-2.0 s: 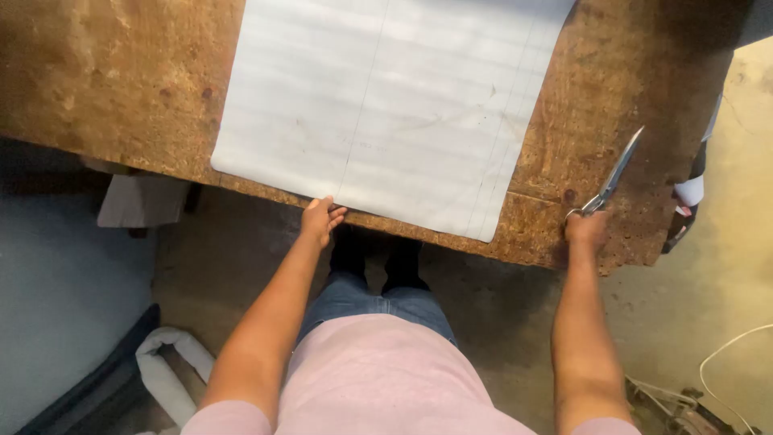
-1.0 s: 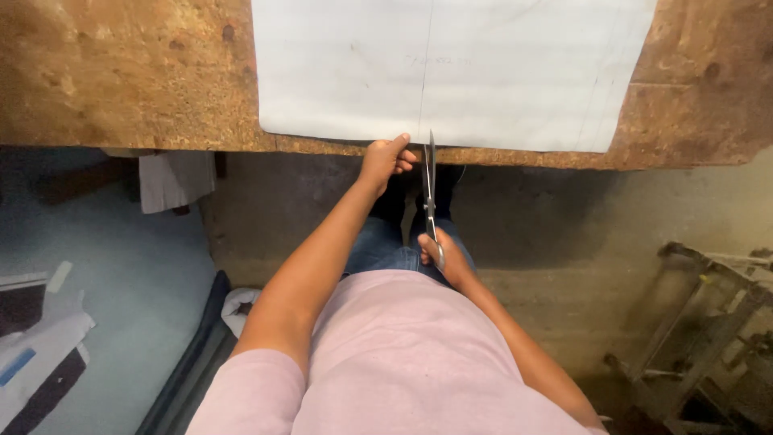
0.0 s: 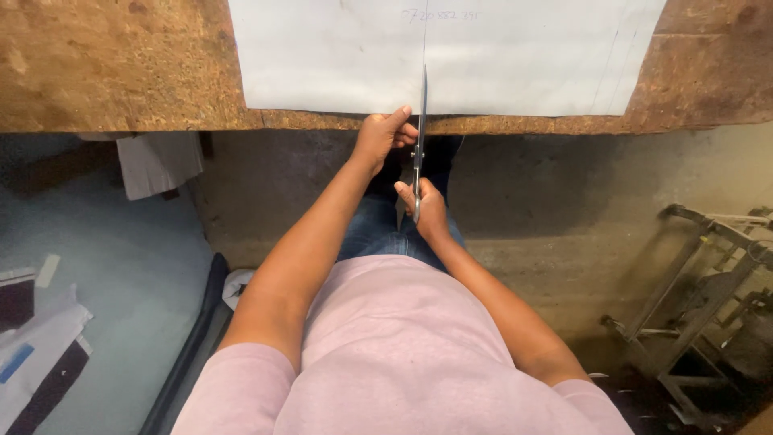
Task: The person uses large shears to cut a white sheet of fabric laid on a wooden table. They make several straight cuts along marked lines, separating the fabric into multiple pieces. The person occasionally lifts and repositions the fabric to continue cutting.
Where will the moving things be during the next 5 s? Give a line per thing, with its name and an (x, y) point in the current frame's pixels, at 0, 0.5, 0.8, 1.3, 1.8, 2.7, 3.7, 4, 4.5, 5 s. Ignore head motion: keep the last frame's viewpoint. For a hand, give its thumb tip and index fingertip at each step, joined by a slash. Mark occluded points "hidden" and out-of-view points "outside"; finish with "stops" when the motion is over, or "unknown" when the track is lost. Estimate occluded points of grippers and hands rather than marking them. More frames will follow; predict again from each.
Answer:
large metal shears: (419, 150) (417, 150) (421, 119) (421, 111) (423, 76) (430, 2) outside outside outside outside
white fabric sheet: (440, 54) (439, 58) (441, 51) (444, 35) (444, 27) (448, 10) outside outside stops
left hand: (410, 108)/(414, 130) (411, 108)/(411, 133) (408, 108)/(399, 139) (407, 107)/(399, 138) (404, 107)/(398, 140) (405, 110)/(398, 143) (402, 118)/(411, 129) (403, 28)/outside (439, 67)/(432, 15) (438, 65)/(431, 16)
right hand: (397, 183)/(408, 195) (397, 184)/(407, 198) (398, 156)/(409, 173) (398, 148)/(410, 166) (400, 115)/(413, 137) (406, 43)/(419, 72) outside/(427, 3) outside/(419, 2) outside outside

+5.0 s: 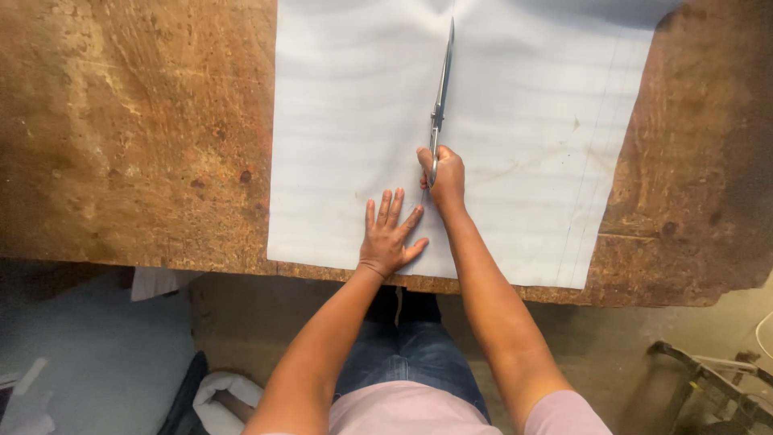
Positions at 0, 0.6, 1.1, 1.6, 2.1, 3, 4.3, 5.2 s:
large metal shears: (438, 111) (445, 70) (449, 33) (456, 10) outside (452, 36) (557, 333) (545, 310)
white fabric sheet: (447, 130) (447, 130) (447, 130) (447, 130) (447, 130) (447, 130) (447, 130) (425, 208)
left hand: (427, 240)/(423, 207) (427, 240)/(424, 207) (427, 239)/(424, 207) (428, 239)/(425, 207) (428, 239)/(424, 206) (425, 236)/(421, 203) (506, 292)/(503, 286) (536, 272)/(536, 278)
right hand: (417, 150)/(423, 166) (426, 117)/(429, 130) (429, 80)/(433, 92) (437, 58)/(440, 70) (439, 50)/(440, 60) (436, 83)/(442, 102) (545, 364)/(541, 373) (528, 343)/(531, 350)

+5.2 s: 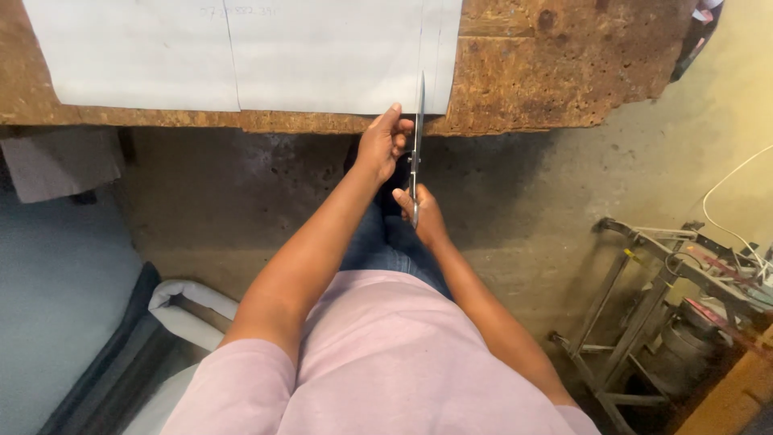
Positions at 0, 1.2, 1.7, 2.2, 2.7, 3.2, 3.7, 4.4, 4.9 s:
large metal shears: (415, 155) (416, 153) (420, 116) (424, 101) (419, 90) (423, 60) (423, 66) (426, 27) (431, 25)
white fabric sheet: (290, 54) (293, 54) (294, 48) (294, 21) outside outside outside outside outside
left hand: (398, 106)/(402, 116) (402, 107)/(404, 130) (401, 113)/(393, 145) (403, 125)/(400, 144) (400, 115)/(389, 147) (403, 118)/(393, 149) (404, 114)/(394, 147) (401, 118)/(394, 151) (425, 105)/(423, 60)
right hand: (396, 190)/(404, 201) (393, 186)/(403, 201) (397, 150)/(406, 168) (397, 135)/(409, 154) (402, 130)/(405, 142) (400, 99)/(411, 119) (399, 98)/(410, 121) (401, 61)/(413, 86) (406, 65)/(413, 87)

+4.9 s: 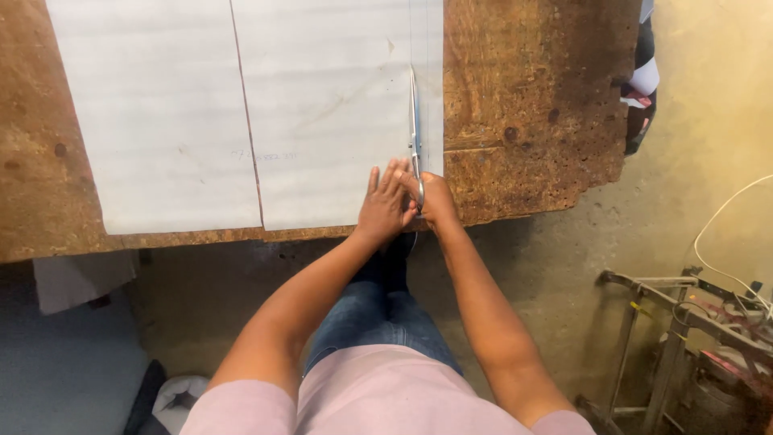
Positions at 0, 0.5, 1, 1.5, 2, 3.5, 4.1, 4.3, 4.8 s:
large metal shears: (415, 143) (413, 108) (413, 96) (413, 68) (411, 36) outside outside outside outside
left hand: (419, 203)/(413, 168) (428, 216)/(424, 193) (427, 215)/(428, 188) (426, 214)/(432, 185) (426, 213)/(432, 185) (427, 212)/(433, 184) (425, 214)/(430, 185) (425, 211)/(431, 183) (428, 218)/(430, 184)
right hand: (399, 174)/(406, 189) (395, 142)/(407, 161) (396, 132)/(407, 148) (398, 107)/(406, 120) (402, 82)/(406, 91) (403, 19)/(406, 30) outside outside outside

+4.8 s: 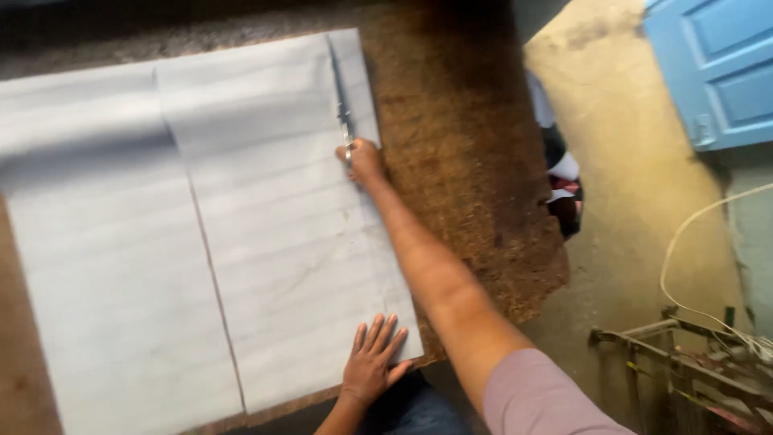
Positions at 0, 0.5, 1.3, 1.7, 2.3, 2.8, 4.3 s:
large metal shears: (343, 111) (393, 278) (444, 406) (446, 413) (434, 392) (429, 383) (426, 380)
narrow white fabric strip: hidden (372, 187) (367, 197) (370, 205) (379, 206) (393, 275) (402, 293)
left hand: (411, 362)/(405, 329) (405, 350)/(409, 328) (390, 336)/(384, 323) (401, 338)/(398, 343) (407, 346)/(405, 356) (408, 344)/(407, 347) (409, 346)/(411, 351)
right hand: (338, 151)/(344, 156) (394, 316)/(410, 326) outside outside (436, 434)/(439, 430) (428, 430)/(430, 426) (423, 423)/(428, 425)

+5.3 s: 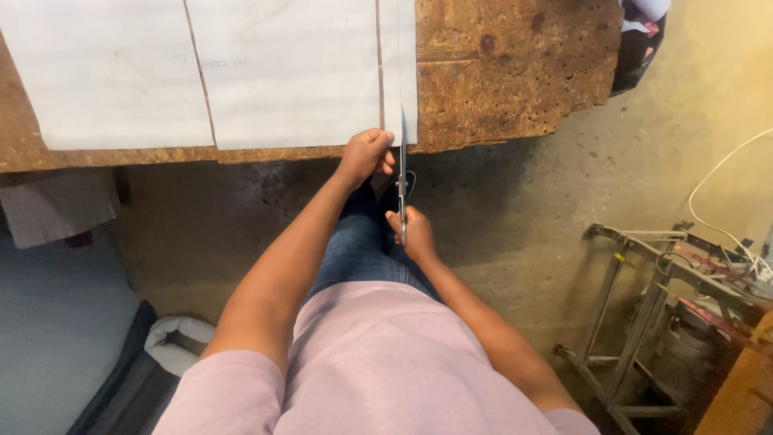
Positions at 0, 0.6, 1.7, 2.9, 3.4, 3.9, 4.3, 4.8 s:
large metal shears: (402, 180) (405, 151) (403, 99) (402, 56) (401, 51) stops
narrow white fabric strip: (397, 70) (401, 69) (393, 59) (391, 52) (390, 58) (392, 56) (394, 41) (393, 42)
left hand: (393, 134)/(393, 144) (392, 135)/(391, 147) (389, 137)/(388, 150) (385, 143)/(383, 156) (385, 139)/(386, 152) (385, 142)/(388, 154) (388, 144)/(390, 157) (400, 118)/(392, 75)
right hand: (386, 214)/(395, 224) (388, 188)/(399, 202) (385, 132)/(397, 151) (381, 90)/(395, 109) (383, 87)/(397, 102) (386, 92)/(400, 110) stops

